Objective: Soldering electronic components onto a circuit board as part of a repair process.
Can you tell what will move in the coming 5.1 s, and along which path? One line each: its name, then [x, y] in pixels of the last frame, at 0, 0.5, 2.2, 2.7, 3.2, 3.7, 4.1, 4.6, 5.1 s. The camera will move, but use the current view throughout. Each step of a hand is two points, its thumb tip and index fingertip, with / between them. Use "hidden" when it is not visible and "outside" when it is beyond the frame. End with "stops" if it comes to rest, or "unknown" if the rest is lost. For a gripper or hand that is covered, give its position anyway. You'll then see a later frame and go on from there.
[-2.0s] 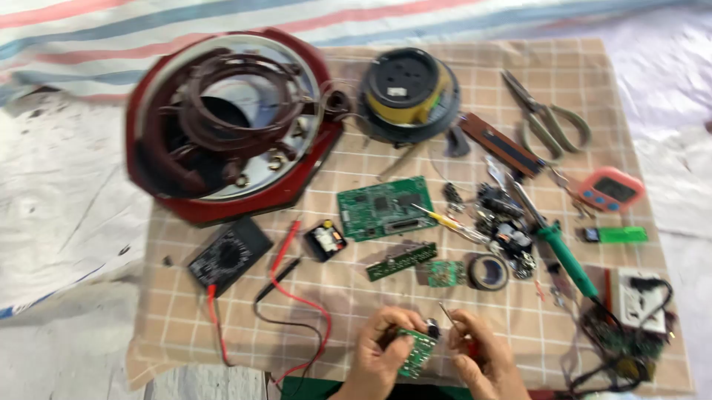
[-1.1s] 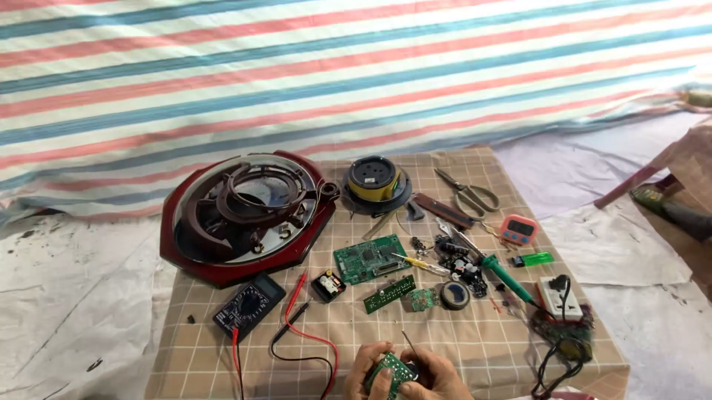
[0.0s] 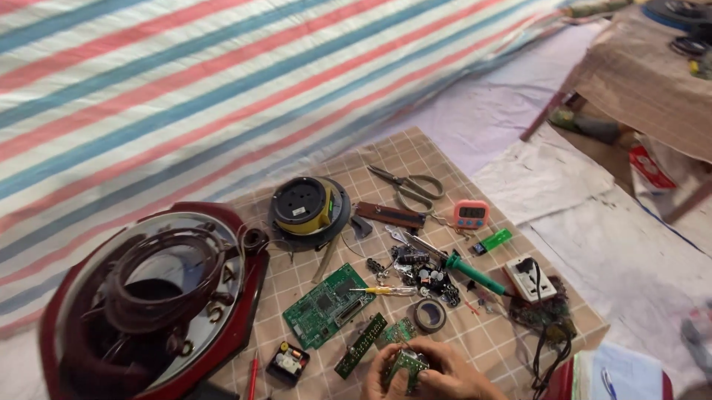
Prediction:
small circuit board with blue capacitor: [405, 369] [398, 366] [405, 369] [404, 353] [400, 352] [370, 390] [355, 380] [394, 360] [391, 347]
screwdriver with red and clear handle: [405, 343] hidden hidden [419, 318] [413, 331] [420, 328] [397, 349] [420, 355] [432, 350]
left hand: [406, 367]/[403, 349] [396, 374]/[388, 353] [390, 383]/[391, 366] [406, 351]/[398, 348] [396, 357]/[390, 345] [368, 389]/[369, 379] [345, 386]/[340, 359] [401, 362]/[386, 341] [378, 354]/[379, 332]
right hand: [419, 371]/[397, 355] [407, 363]/[400, 349] [424, 352]/[415, 344] [414, 354]/[411, 343] [415, 361]/[409, 340] [425, 342]/[413, 334] [413, 358]/[397, 351] [422, 374]/[402, 343] [430, 367]/[414, 338]

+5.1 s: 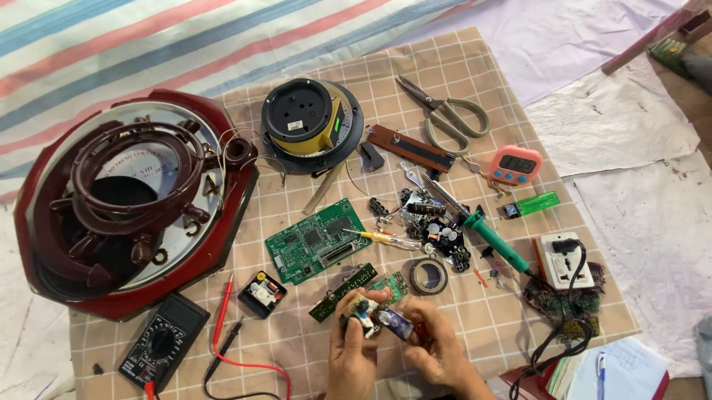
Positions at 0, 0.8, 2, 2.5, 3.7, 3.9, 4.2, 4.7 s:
small circuit board with blue capacitor: [370, 316] [397, 332] [398, 341] [396, 332] [395, 318] [396, 323] [396, 319] [394, 317]
screwdriver with red and clear handle: [418, 330] [441, 310] [437, 296] [449, 292] [454, 293] [454, 293] [452, 299] [448, 311]
left hand: [353, 322]/[360, 294] [400, 345]/[401, 318] [385, 331]/[401, 324] [403, 354]/[398, 304] [402, 328]/[387, 300] [404, 335]/[395, 304] [408, 329]/[390, 297] [387, 325]/[398, 297]
right hand: [410, 350]/[401, 308] [431, 327]/[423, 313] [442, 312]/[423, 308] [441, 315]/[431, 298] [421, 336]/[429, 323] [445, 312]/[434, 301] [421, 340]/[430, 329] [442, 322]/[427, 308]

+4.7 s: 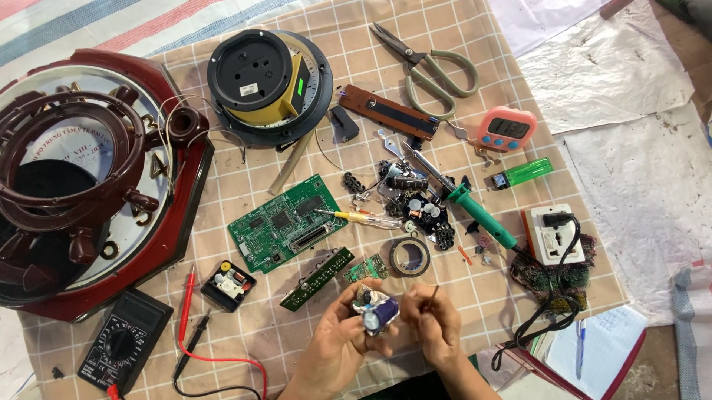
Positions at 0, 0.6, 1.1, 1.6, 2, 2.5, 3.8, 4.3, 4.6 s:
small circuit board with blue capacitor: [373, 308] [360, 319] [377, 329] [384, 317] [385, 313] [392, 327] [413, 321] stops
screwdriver with red and clear handle: [431, 300] [451, 270] stops
left hand: [364, 319]/[378, 284] [343, 311]/[363, 286] [366, 332]/[371, 286] [398, 356]/[387, 324] [366, 334]/[375, 317] [366, 326]/[375, 298] [392, 341]/[391, 306] [397, 336]/[397, 330] [406, 346]/[394, 328]
right hand: [424, 313]/[408, 298] [453, 277]/[456, 251] [386, 349]/[377, 320] [395, 348]/[385, 318] [405, 339]/[409, 288] [411, 332]/[406, 323] [435, 306]/[410, 300] [432, 308]/[410, 307] [430, 310]/[411, 310]

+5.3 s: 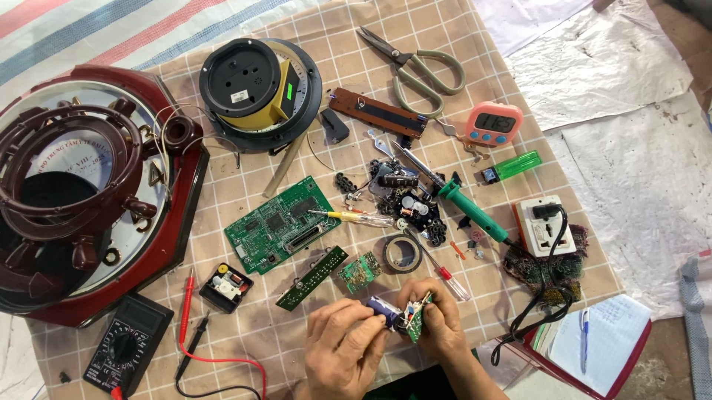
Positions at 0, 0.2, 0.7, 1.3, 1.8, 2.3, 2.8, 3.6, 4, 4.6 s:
left hand: [385, 329]/[381, 317] [380, 321]/[378, 315] [368, 312]/[370, 315] [368, 332]/[370, 336] [388, 339]/[384, 330] [384, 327]/[391, 313] [388, 331]/[393, 315] [380, 333]/[383, 329] [384, 335]/[387, 333] [375, 310]/[374, 316]
right hand: [428, 308]/[413, 303] [427, 317]/[415, 307] [416, 333]/[410, 316] [424, 317]/[410, 310] [434, 304]/[419, 300] [419, 303]/[402, 303] [423, 302]/[404, 300] [418, 307]/[403, 305] [418, 311]/[403, 308] [420, 321]/[412, 310]

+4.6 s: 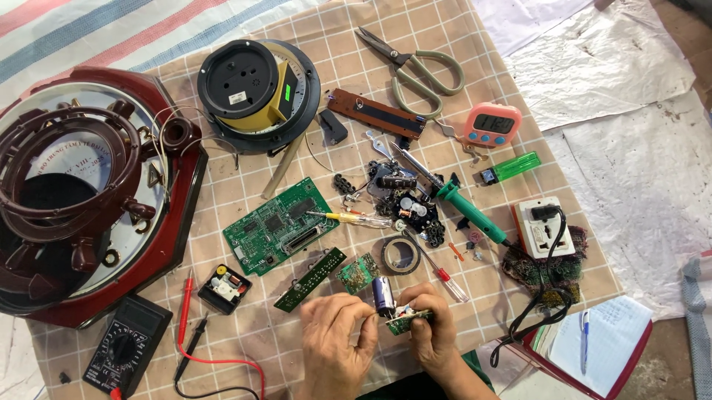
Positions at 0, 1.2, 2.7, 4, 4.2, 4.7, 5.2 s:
small circuit board with blue capacitor: [403, 317] [410, 317] [410, 317] [385, 321] [377, 321] [380, 326] [386, 323]
left hand: [373, 309]/[372, 315] [388, 320]/[389, 332] [392, 328]/[397, 308] [363, 328]/[370, 293] [358, 324]/[364, 295] [355, 326]/[363, 297] [353, 319]/[361, 297]
right hand: [418, 320]/[411, 308] [431, 317]/[419, 306] [423, 298]/[405, 296] [406, 334]/[393, 327] [392, 340]/[383, 333] [391, 355]/[383, 302] [383, 358]/[390, 326]

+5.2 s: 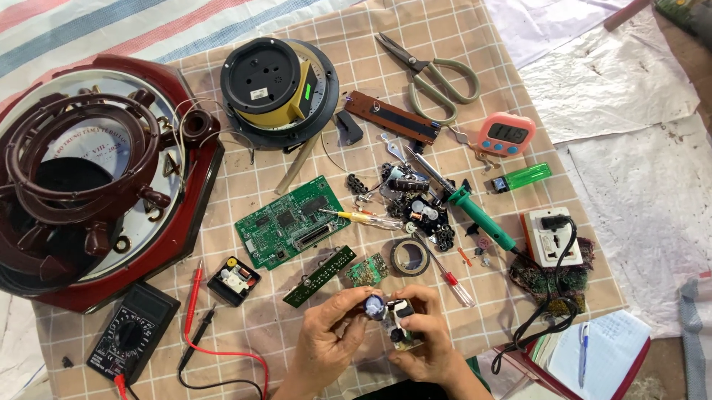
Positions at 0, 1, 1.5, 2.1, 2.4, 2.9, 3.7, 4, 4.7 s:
left hand: [366, 315]/[375, 294] [367, 310]/[367, 307] [360, 311]/[362, 314] [377, 386]/[356, 389] [385, 329]/[383, 303] [371, 328]/[391, 298] [362, 309]/[371, 301] [372, 318]/[369, 305] [370, 320]/[352, 289]
right hand: [394, 356]/[403, 324] [395, 353]/[402, 321] [388, 352]/[399, 326] [403, 343]/[407, 313] [405, 355]/[403, 324] [407, 349]/[406, 317] [404, 356]/[408, 327] [396, 359]/[400, 332] [378, 349]/[395, 337]

